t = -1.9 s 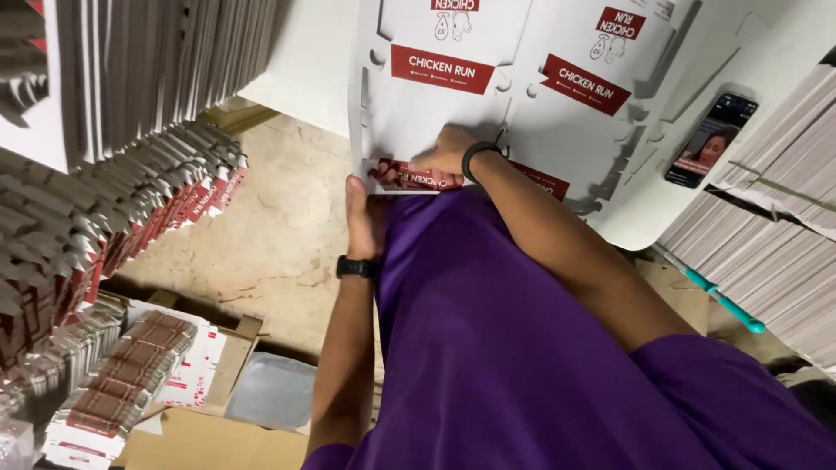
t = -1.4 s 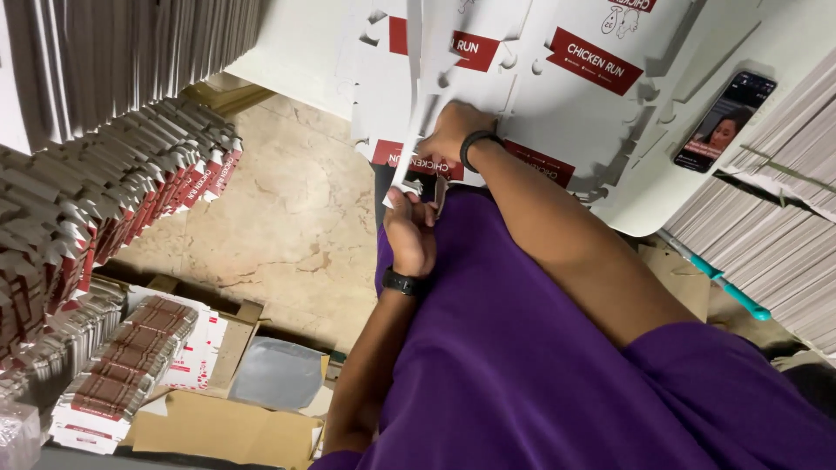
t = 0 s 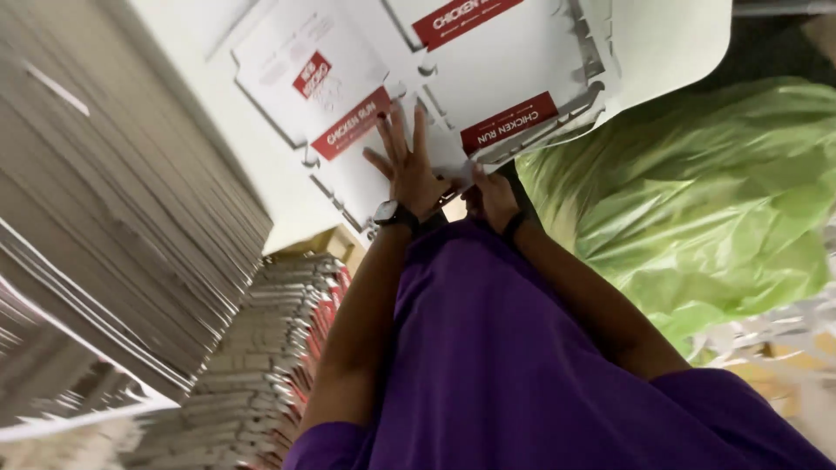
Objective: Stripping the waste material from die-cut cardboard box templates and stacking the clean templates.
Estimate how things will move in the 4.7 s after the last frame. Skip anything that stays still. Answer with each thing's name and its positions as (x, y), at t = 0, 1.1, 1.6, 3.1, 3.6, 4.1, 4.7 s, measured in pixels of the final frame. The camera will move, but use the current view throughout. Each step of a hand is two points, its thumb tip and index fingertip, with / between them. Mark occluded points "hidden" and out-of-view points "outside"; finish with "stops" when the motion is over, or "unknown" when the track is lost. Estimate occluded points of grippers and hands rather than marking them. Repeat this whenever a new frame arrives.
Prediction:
white cardboard waste frame bundle: (425, 72) (408, 87) (415, 83) (410, 70) (413, 71) (411, 74) (415, 61)
left hand: (444, 180)/(413, 109) (443, 186)/(412, 111) (448, 182)/(414, 111) (316, 158)/(290, 124) (327, 161)/(304, 127) (306, 171)/(289, 134) (304, 175)/(292, 137)
right hand: (476, 163)/(465, 188) (462, 173)/(462, 206) (454, 172)/(470, 203) (466, 166)/(477, 210) (467, 163)/(475, 206) (472, 162)/(476, 207) (474, 184)/(473, 208)

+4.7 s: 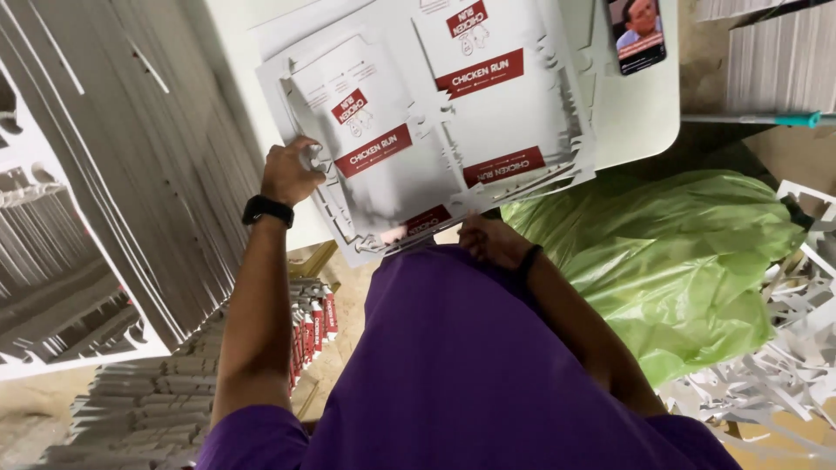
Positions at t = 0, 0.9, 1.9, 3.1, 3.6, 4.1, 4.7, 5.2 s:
white cardboard waste frame bundle: (431, 104) (461, 91) (452, 109) (463, 114) (452, 148) (459, 154) (453, 133) (454, 131)
left hand: (322, 180)/(318, 147) (376, 178)/(389, 111) (373, 191)/(385, 131) (299, 249)/(287, 179) (307, 244)/(311, 185) (298, 217)/(301, 167) (355, 200)/(350, 172) (347, 202)/(345, 177)
right hand: (468, 211)/(464, 234) (553, 81)/(539, 49) (557, 102)/(548, 73) (635, 78)/(646, 33) (618, 107)/(596, 71) (642, 89)/(616, 57) (600, 96)/(575, 66) (602, 90)/(584, 56)

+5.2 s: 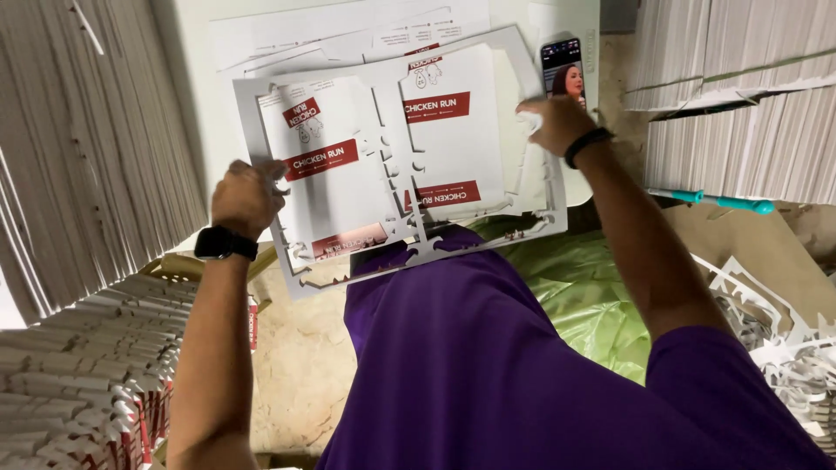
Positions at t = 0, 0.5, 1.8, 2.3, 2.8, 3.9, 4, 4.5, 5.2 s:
white cardboard waste frame bundle: (396, 150) (305, 93) (488, 53) outside outside outside outside outside outside
left hand: (278, 200)/(281, 175) outside (214, 134)/(235, 102) outside outside outside outside outside outside
right hand: (532, 138)/(519, 107) outside outside outside outside outside outside outside outside

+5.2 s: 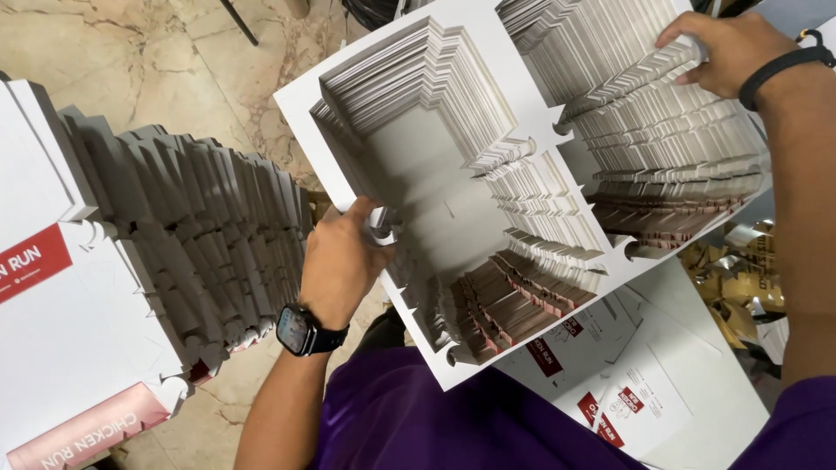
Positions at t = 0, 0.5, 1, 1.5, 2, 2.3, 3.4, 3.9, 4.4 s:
white cardboard waste frame bundle: (538, 137) (532, 140) (538, 145) (541, 138) (554, 133) (553, 136) (555, 219) stops
thin white cardboard scrap strips: (600, 411) (600, 411) (600, 411) (600, 411) (600, 411) (600, 411) (600, 411) (600, 411) (664, 457)
left hand: (383, 251)/(377, 208) (390, 254)/(374, 216) (385, 248)/(370, 194) (388, 247)/(375, 212) (393, 247)/(378, 214) (393, 248)/(378, 214) (413, 239)/(345, 148) unknown
right hand: (683, 78)/(671, 42) (613, 44)/(636, 20) (486, 109)/(524, 51) (489, 110)/(519, 51) (494, 100)/(545, 74) (495, 117)/(534, 67) unknown

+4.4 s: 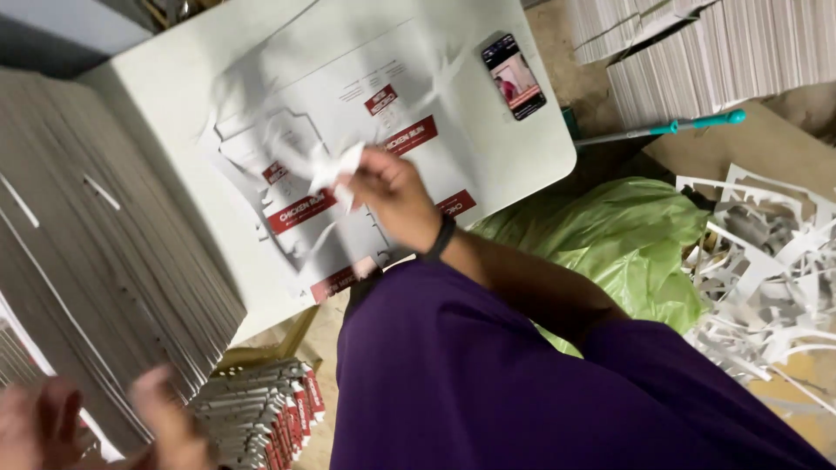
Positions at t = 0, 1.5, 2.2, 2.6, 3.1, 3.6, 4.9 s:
stack of die-cut box templates: (300, 210) (300, 210) (300, 210) (300, 210) (300, 210) (300, 210) (307, 227)
thin white cardboard scrap strips: (333, 170) (386, 360) (759, 352) (760, 327) (755, 274) stops
left hand: (213, 347)/(50, 348) outside/(380, 446) (507, 447)/(511, 430) (397, 409)/(397, 392) (388, 458)/(402, 448) (371, 403)/(379, 420) (351, 279)/(345, 304)
right hand: (343, 183)/(339, 174) (457, 396)/(422, 370) outside (721, 371)/(751, 394) (739, 388)/(761, 397) (697, 357)/(711, 354) (661, 292)/(667, 284)

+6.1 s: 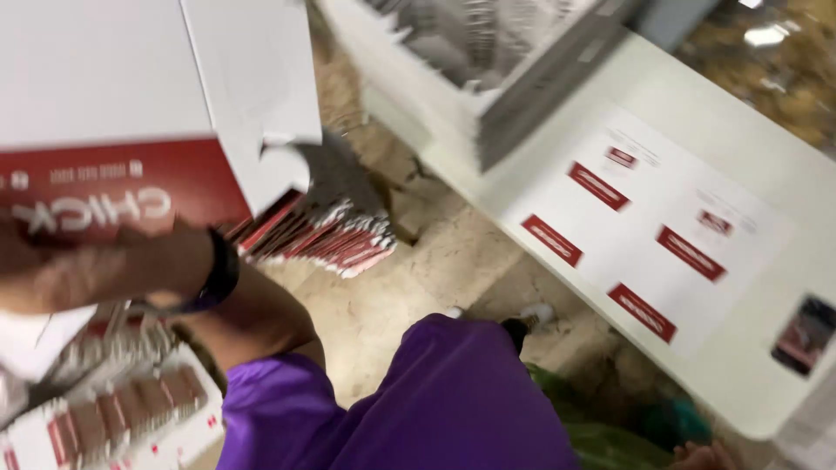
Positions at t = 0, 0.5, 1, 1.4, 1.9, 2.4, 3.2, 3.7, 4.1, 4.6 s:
stack of die-cut box templates: (131, 78) (140, 102) hidden hidden hidden hidden hidden hidden hidden hidden
printed Chicken Run cardboard sheet: (643, 219) (643, 219) (643, 219) (643, 219) (613, 202) (628, 210) (623, 212) stops
left hand: (38, 275)/(31, 213) (177, 164)/(230, 161) (418, 243)/(409, 263) (538, 274)/(521, 278) (588, 290)/(575, 301) (601, 301)/(583, 310) (583, 306)/(577, 314) (626, 325)/(617, 317) (611, 318)/(669, 311) (600, 327)/(667, 309)
right hand: (729, 465)/(711, 456) (693, 376)/(689, 363) (663, 406)/(672, 401) (670, 353)/(684, 359) (601, 336)/(609, 340) (609, 309)/(644, 262) (620, 303)/(646, 268) (617, 352)/(602, 360) (619, 343)/(590, 341) (619, 347)/(584, 339)

